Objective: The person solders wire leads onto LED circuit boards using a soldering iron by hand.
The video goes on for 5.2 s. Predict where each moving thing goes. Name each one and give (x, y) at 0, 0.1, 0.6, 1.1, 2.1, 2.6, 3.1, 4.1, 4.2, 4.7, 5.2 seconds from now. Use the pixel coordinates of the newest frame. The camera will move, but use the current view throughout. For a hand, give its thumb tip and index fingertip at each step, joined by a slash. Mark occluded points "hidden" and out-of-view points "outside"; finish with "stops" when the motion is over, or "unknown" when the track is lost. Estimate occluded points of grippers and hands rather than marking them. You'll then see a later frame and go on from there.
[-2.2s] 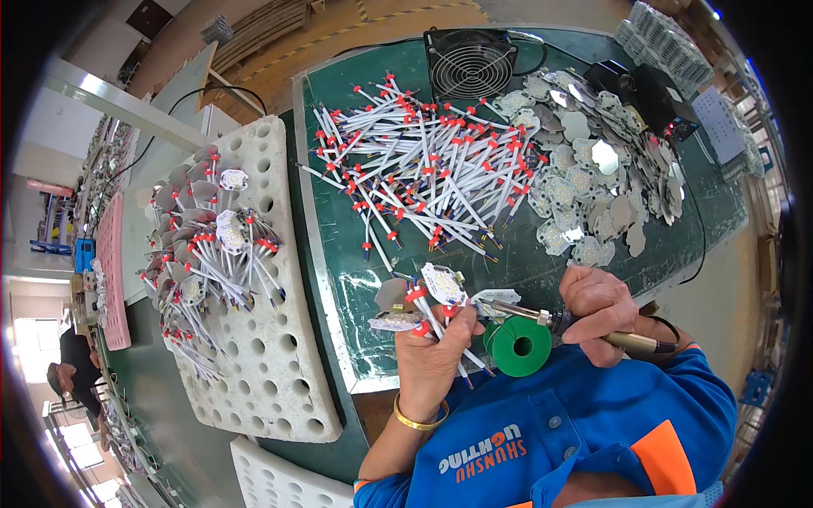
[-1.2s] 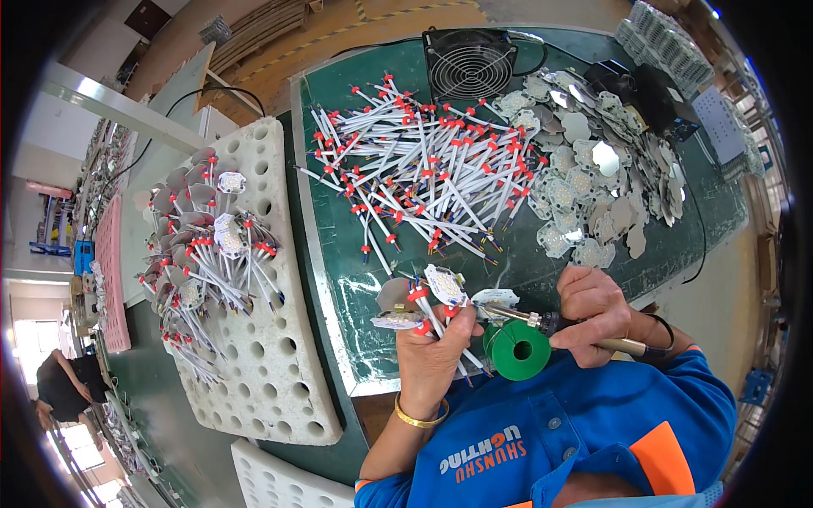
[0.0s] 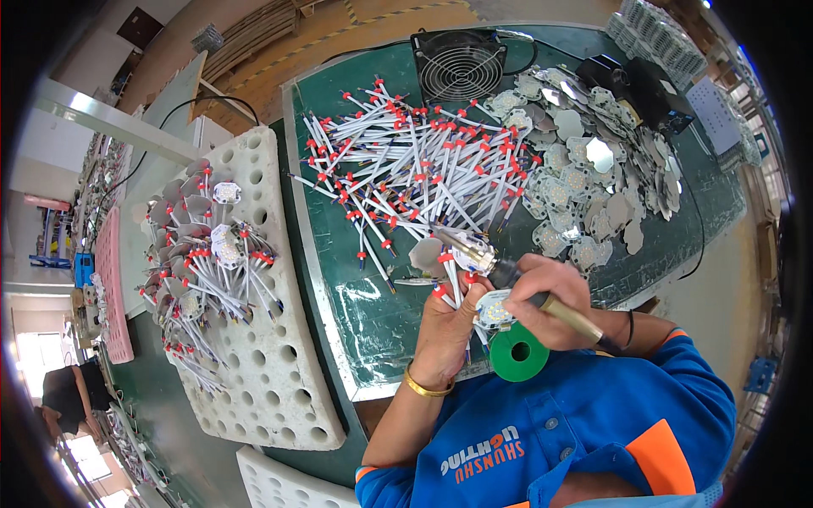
soldering iron with brass-coloured handle: (523, 284) (519, 287) (571, 190) (579, 199) (563, 215) (543, 226) (519, 233) (517, 239) (517, 242) (521, 262) (510, 235)
bunch of LED boards with white wire leads: (451, 274) (447, 268) (413, 296) (346, 274) (342, 252) (360, 255) (433, 258) (436, 263) (437, 264) (446, 261) (435, 263)
white LED circuit board: hidden hidden (550, 236) (550, 236) (527, 230) (511, 249) (502, 255) (502, 260) (502, 262) (506, 272) (495, 255)
left hand: (471, 279)/(484, 281) (468, 280)/(482, 281) (427, 303)/(431, 291) (370, 252)/(378, 256) (363, 234)/(350, 227) (389, 258)/(394, 243) (472, 274)/(473, 258) (480, 275)/(481, 265) (481, 277)/(482, 266) (489, 275)/(488, 270) (486, 284)/(482, 268)
right hand: (507, 303)/(516, 293) (505, 301)/(512, 291) (557, 200)/(562, 177) (567, 206)/(574, 193) (544, 227)/(554, 213) (526, 244)/(536, 227) (509, 248)/(516, 237) (511, 256)/(513, 244) (512, 260)/(512, 249) (513, 282)/(509, 268) (497, 263)/(503, 238)

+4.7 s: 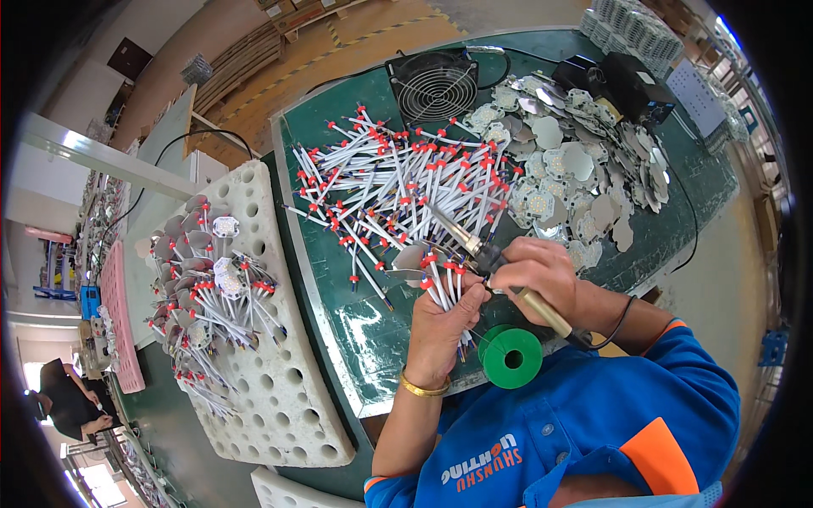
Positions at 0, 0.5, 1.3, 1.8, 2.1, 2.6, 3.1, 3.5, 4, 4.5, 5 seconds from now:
soldering iron with brass-coloured handle: (507, 273) (493, 249) (465, 251) (559, 285) (574, 342) (564, 349) (560, 348) (554, 344) (561, 328) (491, 274) (509, 270)
bunch of LED boards with white wire leads: (437, 278) (426, 281) (429, 280) (406, 314) (408, 321) (409, 325) (409, 325) (411, 321) (412, 319) (412, 303) (419, 297)
white LED circuit board: (495, 283) (483, 269) (464, 268) (445, 295) (447, 301) (452, 305) (453, 306) (450, 301) (449, 301) (468, 291) (481, 284)
left hand: (479, 288)/(479, 283) (476, 297)/(471, 282) (474, 298)/(474, 291) (448, 320)/(441, 314) (449, 326)/(443, 316) (453, 330)/(447, 321) (454, 330)/(447, 322) (452, 326)/(447, 318) (453, 326)/(448, 321) (461, 307)/(456, 300) (452, 303)/(455, 287)
right hand: (502, 292)/(495, 280) (484, 276)/(486, 253) (467, 293)/(459, 260) (553, 333)/(545, 286) (582, 372)/(567, 347) (565, 362)/(554, 357) (559, 358)/(550, 354) (549, 342)/(544, 351) (555, 339)/(550, 330) (483, 292)/(483, 281) (494, 284)/(503, 282)

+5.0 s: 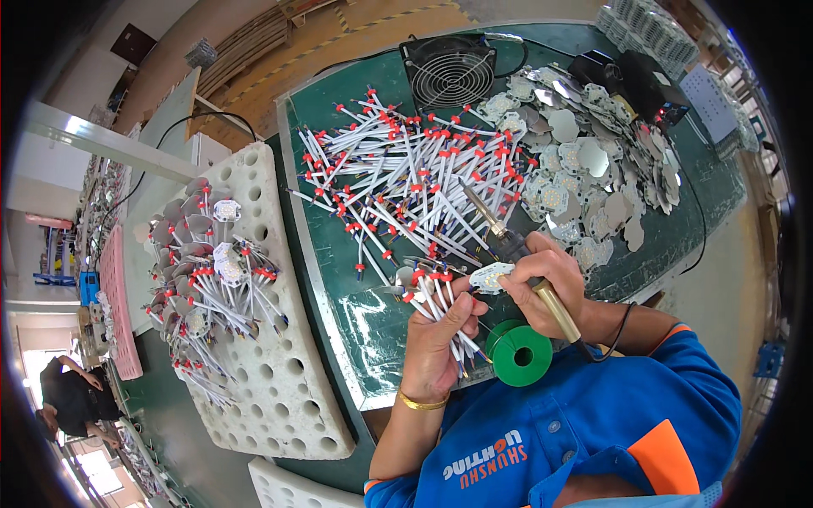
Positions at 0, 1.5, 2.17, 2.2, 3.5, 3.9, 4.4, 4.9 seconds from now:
soldering iron with brass-coloured handle: (523, 264) (526, 278) (589, 335) (587, 334) (582, 330) (533, 294) (535, 274) (545, 243)
bunch of LED boards with white wire leads: (428, 288) (428, 295) (421, 312) (421, 313) (421, 307) (432, 301) (449, 274) (442, 283)
white LED circuit board: (492, 277) (489, 286) (496, 312) (495, 313) (496, 312) (504, 305) (508, 305) hidden
left hand: (462, 296)/(465, 279) (469, 300)/(468, 289) (477, 321)/(473, 309) (476, 322)/(473, 310) (472, 320)/(472, 307) (481, 313)/(481, 299) (483, 297)/(492, 286) (470, 286)/(485, 293)
right hand: (506, 278)/(518, 276) (505, 293)/(519, 284) (583, 351)/(575, 342) (583, 350)/(575, 344) (575, 334)/(566, 343) (517, 309)/(522, 297) (520, 301)/(528, 287) (519, 258)/(524, 236)

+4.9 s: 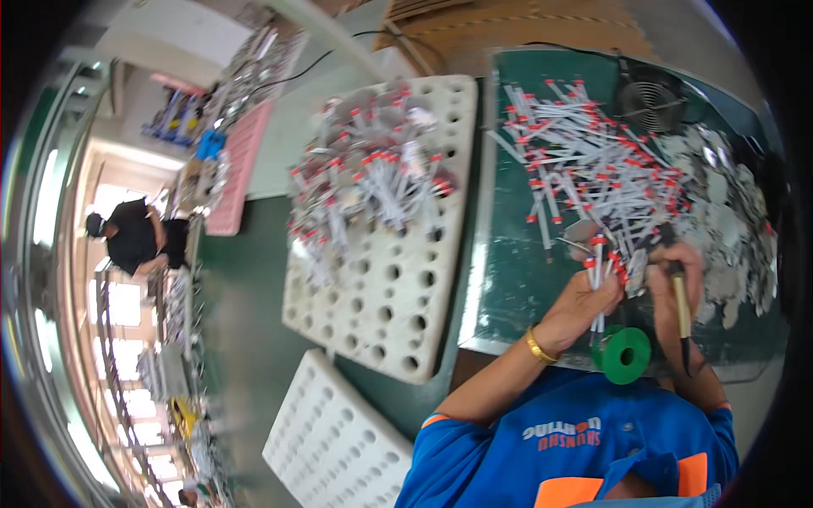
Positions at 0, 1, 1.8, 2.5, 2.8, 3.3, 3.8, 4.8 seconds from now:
soldering iron with brass-coloured handle: (676, 269) (688, 281) (691, 278) (677, 280) (674, 291) (673, 289) (671, 292) (661, 298)
bunch of LED boards with white wire leads: (598, 258) (305, 244) (313, 243) stops
white wire lead with red clip: hidden hidden hidden hidden hidden (659, 220) (623, 235) (618, 274)
left hand: (613, 274)/(618, 287) (323, 257)/(302, 254) (580, 263)/(592, 228) (612, 279)/(627, 253) (630, 250)/(636, 239) (655, 222)/(653, 211) (618, 220)/(619, 212) (625, 280)/(626, 275)
right hand: (653, 271)/(665, 255) (675, 278)/(682, 270) (674, 284)/(688, 268) (658, 300)/(676, 275) (654, 308)/(669, 288) (653, 304)/(671, 283) (652, 307)/(670, 284) (648, 311)/(661, 295)

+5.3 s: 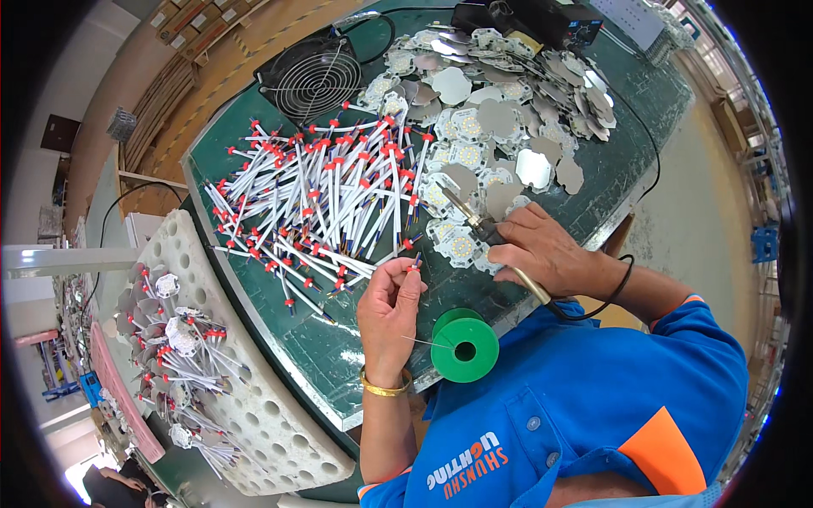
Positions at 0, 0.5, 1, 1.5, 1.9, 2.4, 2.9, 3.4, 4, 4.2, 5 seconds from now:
soldering iron with brass-coloured handle: (503, 250) (517, 224) (444, 229) (448, 226) (440, 231) (428, 244) (400, 266) (384, 268) (504, 306) (528, 341) (519, 345)
white LED circuit board: hidden (505, 242) (429, 253) (433, 252) (428, 257) (417, 270) (402, 289) (393, 291) (402, 305) stops
white wire lead with red clip: (408, 273) (428, 279) (413, 290) (413, 287) (408, 288) (397, 294) (387, 312) (384, 311) (390, 335) stops
left hand: (415, 273)/(415, 265) (430, 280)/(434, 271) (407, 283)/(421, 273) (409, 284)/(417, 270) (414, 286)/(415, 277) (405, 292)/(399, 285) (401, 307)/(395, 288) (400, 307)/(399, 297) (402, 330)/(401, 324) (400, 335)/(402, 334) (401, 335)/(403, 337)
right hand: (505, 280)/(497, 257) (511, 253)/(507, 233) (434, 259)/(438, 232) (435, 258)/(442, 231) (439, 267)/(437, 242) (428, 274)/(422, 255) (409, 288)/(399, 272) (402, 303)/(387, 281) (516, 358)/(489, 303) (530, 365)/(514, 350) (517, 351)/(508, 355)

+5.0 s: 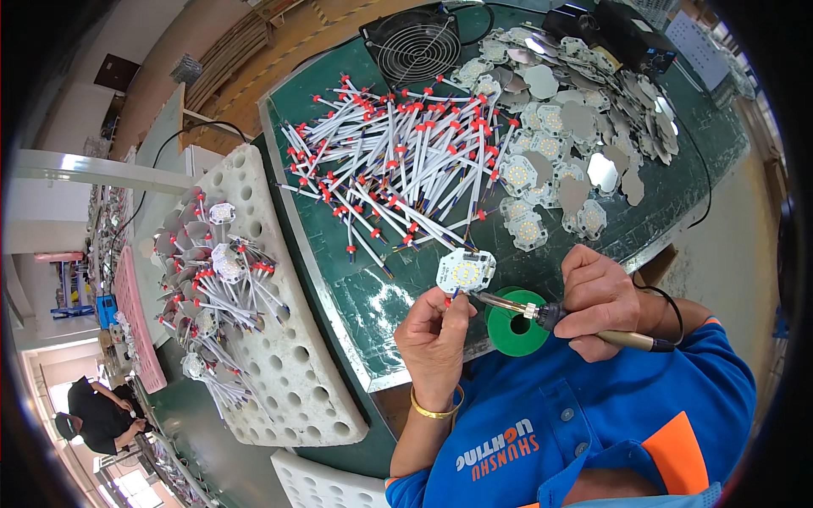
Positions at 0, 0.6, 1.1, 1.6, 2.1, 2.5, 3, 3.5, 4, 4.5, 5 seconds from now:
soldering iron with brass-coloured handle: (573, 324) (579, 321) (496, 251) (504, 247) (513, 248) (536, 254) (585, 309) (582, 317) (578, 312) (580, 308) (531, 254)
white LED circuit board: (466, 271) (467, 267) (475, 268) (475, 256) (481, 259) (485, 269) (490, 287) (494, 289) (493, 286) (489, 281) (503, 277)
white wire lead with red clip: (448, 300) (448, 294) (454, 290) (453, 277) (461, 275) (461, 286) (463, 308) (463, 314) (460, 312) (454, 308) (474, 289)
left hand: (462, 297)/(463, 299) (460, 291)/(463, 294) (471, 284)/(466, 272) (462, 276)/(463, 253) (467, 279)/(472, 256) (464, 287)/(467, 268) (468, 301)/(469, 285) (475, 306)/(474, 288) (469, 303)/(471, 288) (466, 294)/(467, 281) (475, 280)/(482, 268)
right hand: (569, 331)/(563, 330) (570, 320)/(564, 326) (493, 264)/(488, 255) (491, 261)/(494, 253) (494, 266)/(502, 259) (515, 282)/(523, 263) (581, 321)/(576, 311) (581, 319)/(572, 331) (574, 310)/(564, 323) (574, 304)/(565, 315) (517, 276)/(523, 266)

